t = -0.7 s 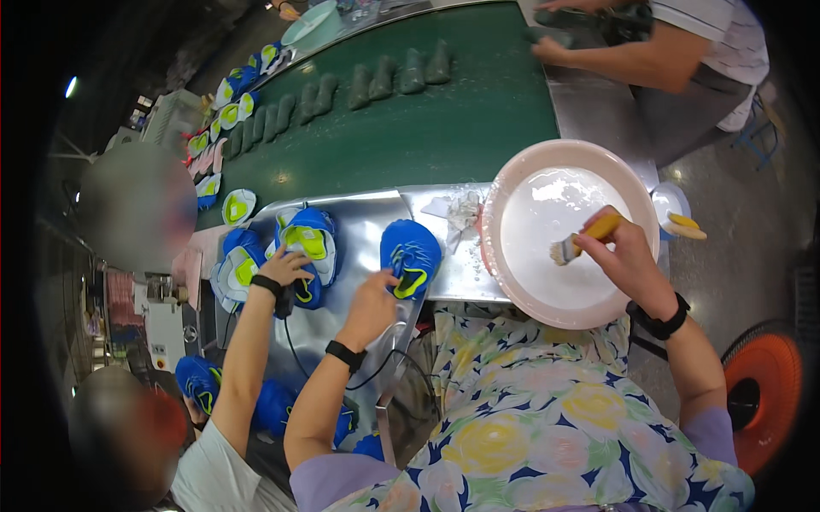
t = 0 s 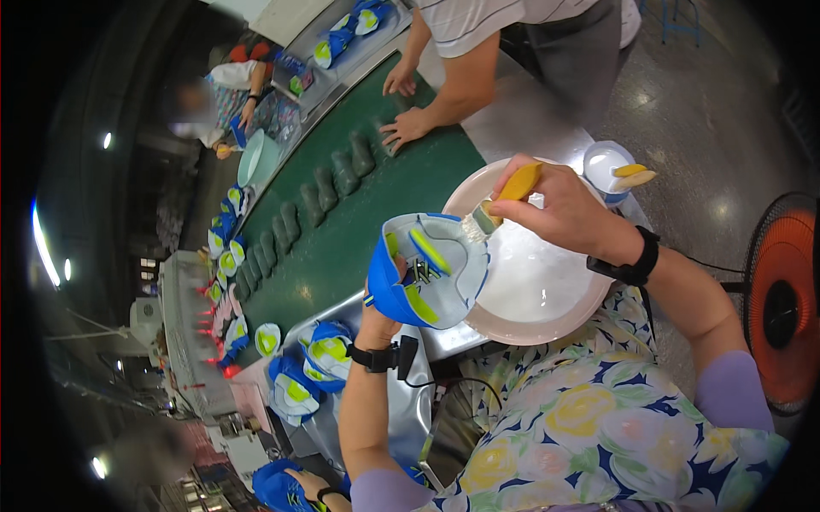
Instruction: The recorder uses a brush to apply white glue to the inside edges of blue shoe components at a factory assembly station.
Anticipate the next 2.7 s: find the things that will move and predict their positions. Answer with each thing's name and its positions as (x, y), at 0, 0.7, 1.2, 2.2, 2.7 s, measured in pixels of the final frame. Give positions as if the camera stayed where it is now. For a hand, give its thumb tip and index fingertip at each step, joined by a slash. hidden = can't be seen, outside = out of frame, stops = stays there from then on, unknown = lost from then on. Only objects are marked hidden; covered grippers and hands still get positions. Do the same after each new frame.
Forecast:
blue shoe upper with lime tongue: (427, 270) (422, 237) (461, 300) (470, 291) (416, 274)
yellow-handled glue brush: (504, 201) (513, 228) (476, 272) (479, 217) (496, 212)
left hand: (406, 258)/(407, 239) (399, 252)/(379, 231) (438, 275)/(458, 260) (435, 279)/(446, 248) (383, 266)/(388, 244)
right hand: (495, 209)/(509, 196) (501, 225)/(510, 225) (487, 266)/(468, 258) (482, 241)/(490, 220) (487, 214)/(504, 204)

